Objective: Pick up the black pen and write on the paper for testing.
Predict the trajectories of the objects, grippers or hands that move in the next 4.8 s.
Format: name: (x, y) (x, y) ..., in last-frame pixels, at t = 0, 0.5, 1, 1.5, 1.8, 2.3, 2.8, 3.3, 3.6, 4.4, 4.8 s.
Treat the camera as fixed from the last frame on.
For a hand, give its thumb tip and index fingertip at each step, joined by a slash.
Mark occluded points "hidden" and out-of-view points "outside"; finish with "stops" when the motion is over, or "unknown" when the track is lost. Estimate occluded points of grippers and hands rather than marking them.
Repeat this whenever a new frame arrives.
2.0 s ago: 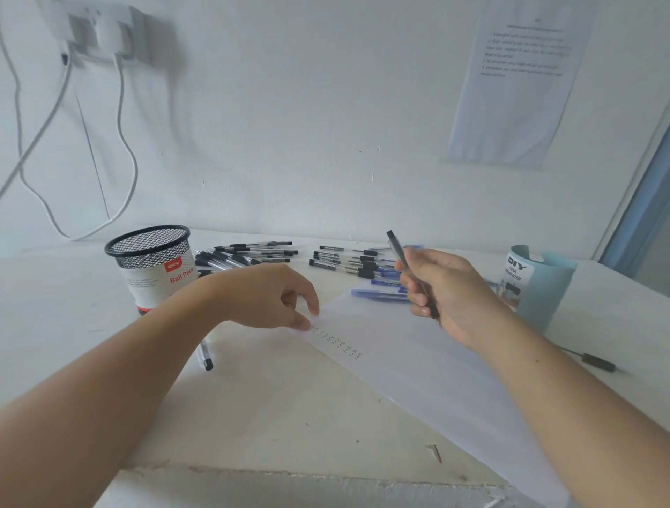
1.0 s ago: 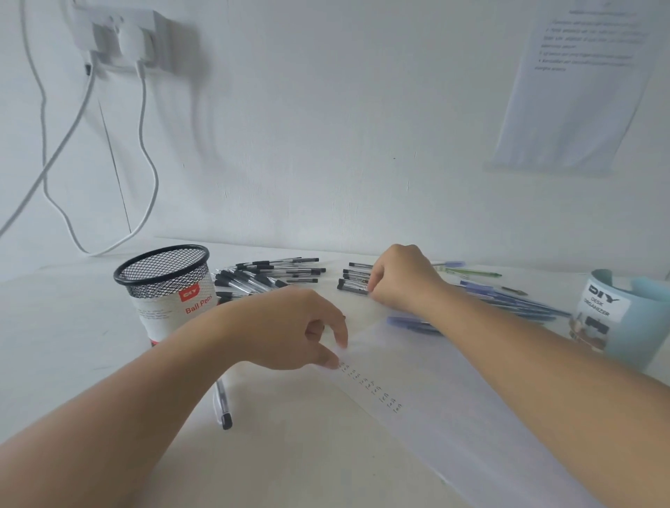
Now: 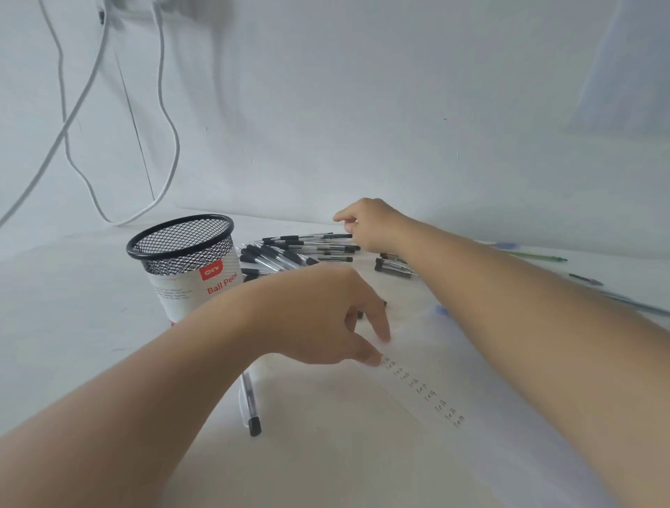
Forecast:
black pen with clear barrel: (320, 236) (320, 227) (479, 182) outside outside (620, 387) (604, 403) (594, 399) (601, 403) outside outside
right hand: (355, 226)/(335, 221) (359, 225)/(350, 231) (467, 113)/(455, 142) (512, 244)/(516, 299) (521, 286)/(478, 375) (450, 399)/(489, 398) (456, 403)/(505, 405) (456, 394)/(511, 403) (455, 393)/(514, 403) (579, 335)/(578, 310) (564, 243)/(538, 275)

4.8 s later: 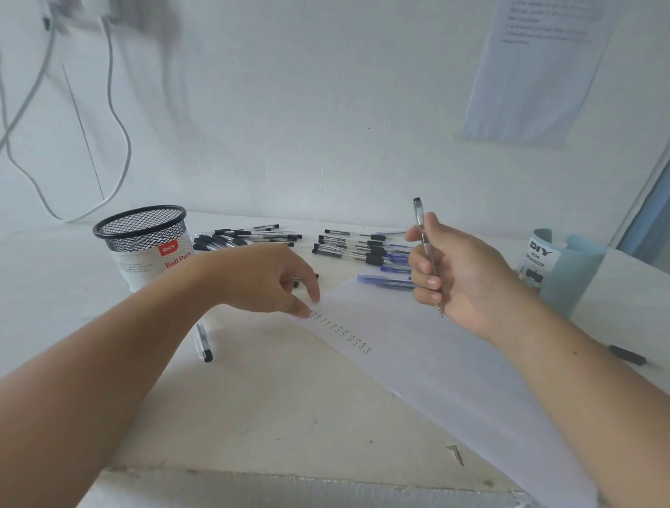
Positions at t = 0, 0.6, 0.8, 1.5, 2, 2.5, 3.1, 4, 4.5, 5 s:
black pen with clear barrel: (429, 258) (407, 276) (448, 243) (566, 331) (364, 236) (347, 239) hidden hidden hidden hidden
black pen with clear barrel: hidden hidden hidden hidden hidden hidden (302, 258) (394, 282) (416, 295) (419, 297)
right hand: (424, 217)/(409, 240) (403, 276)/(383, 264) (440, 244)/(435, 235) (573, 328)/(548, 327) (376, 239)/(359, 242) (351, 242)/(341, 245) (315, 262)/(314, 262) (379, 223)/(397, 272) (360, 330)/(378, 326) (366, 331)/(404, 330)

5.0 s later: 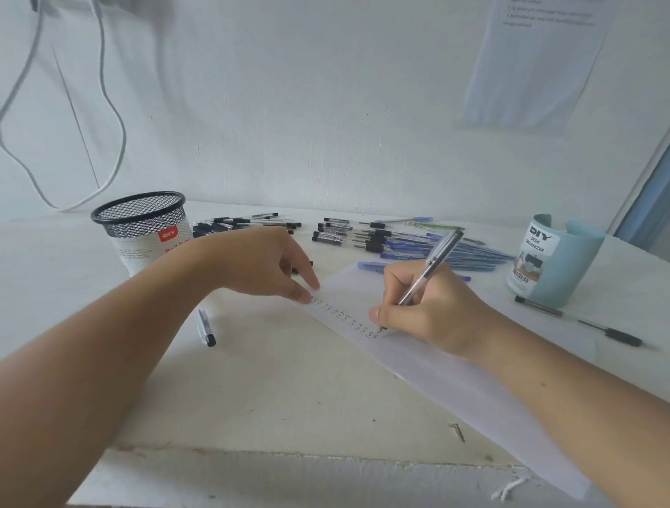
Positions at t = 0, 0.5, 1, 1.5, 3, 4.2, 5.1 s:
black pen with clear barrel: (421, 281) (422, 282) (421, 281) (423, 281) (361, 212) hidden hidden
black pen with clear barrel: hidden hidden hidden hidden hidden (280, 226) (407, 231)
right hand: (368, 315)/(406, 313) (372, 316)/(407, 315) (371, 312)/(405, 310) (375, 312)/(409, 308) (375, 210)/(356, 208) (309, 222)/(302, 226) (394, 155)/(402, 188)

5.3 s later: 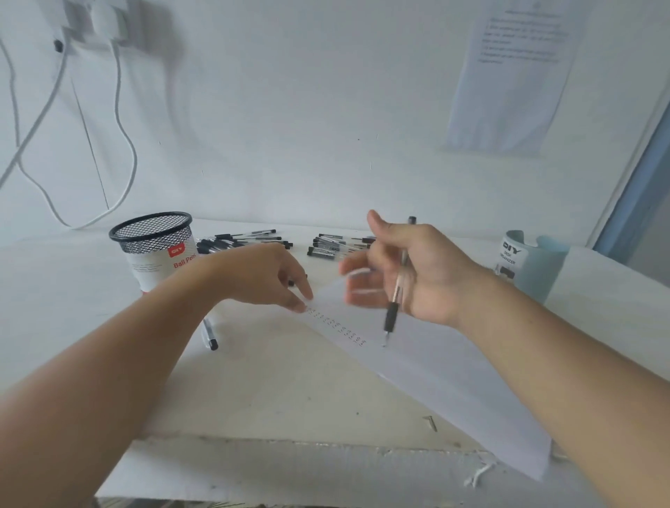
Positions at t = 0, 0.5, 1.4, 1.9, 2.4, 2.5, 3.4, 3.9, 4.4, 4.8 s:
black pen with clear barrel: (400, 281) (408, 289) (406, 296) (408, 295) (417, 288) (442, 277) (429, 275) (359, 237) (344, 237) hidden
right hand: (365, 215)/(381, 270) (354, 334)/(371, 324) (361, 328)/(391, 326) (362, 328)/(392, 326) (373, 314)/(399, 313) (414, 287)/(423, 281) (420, 253)/(405, 261) (367, 238)/(355, 236) (349, 237)/(344, 237) (298, 232)/(300, 246)

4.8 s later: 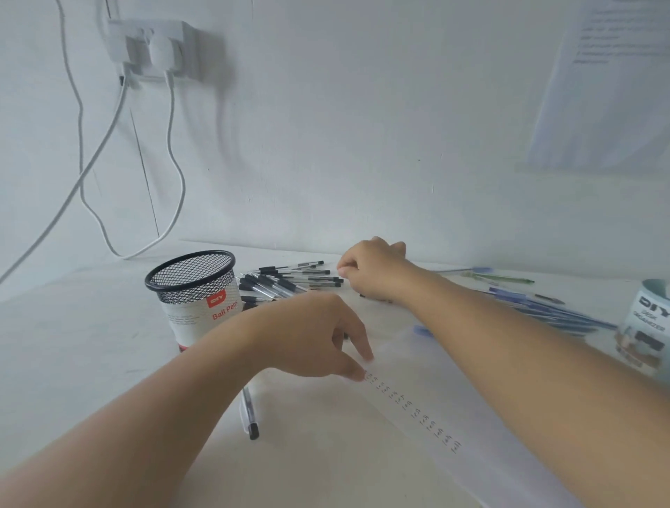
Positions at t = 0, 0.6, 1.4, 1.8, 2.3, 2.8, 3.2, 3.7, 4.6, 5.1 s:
black pen with clear barrel: hidden (316, 276) (350, 240) (473, 299) (569, 377) (533, 368) (529, 390) (531, 390) (531, 388) (525, 348)
right hand: (351, 268)/(353, 284) (342, 276)/(338, 282) (352, 226)/(362, 228) (455, 232)/(463, 276) (511, 300)/(535, 357) (455, 416)/(480, 400) (454, 430)/(507, 431) (457, 429)/(508, 427) (461, 422)/(517, 424) (499, 373)/(492, 319)

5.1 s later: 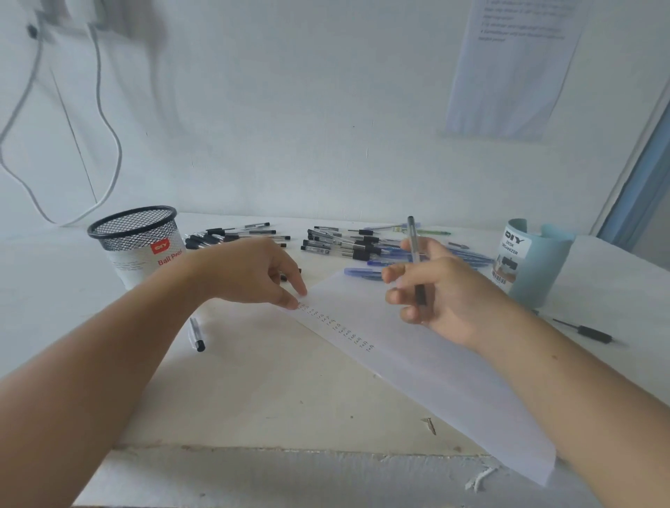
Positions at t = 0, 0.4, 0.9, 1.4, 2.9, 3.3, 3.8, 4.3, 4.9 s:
black pen with clear barrel: (417, 270) (432, 242) (360, 215) (339, 233) hidden hidden hidden hidden hidden
black pen with clear barrel: hidden hidden hidden hidden (333, 196) (391, 240) (397, 288) (423, 293) (422, 298)
right hand: (398, 290)/(395, 251) (430, 213)/(410, 229) (369, 214)/(358, 213) (351, 235)/(337, 238) (328, 162)/(331, 165) (389, 183)/(391, 213) (393, 224)/(361, 303) (363, 337)/(394, 330) (364, 334)/(400, 330)

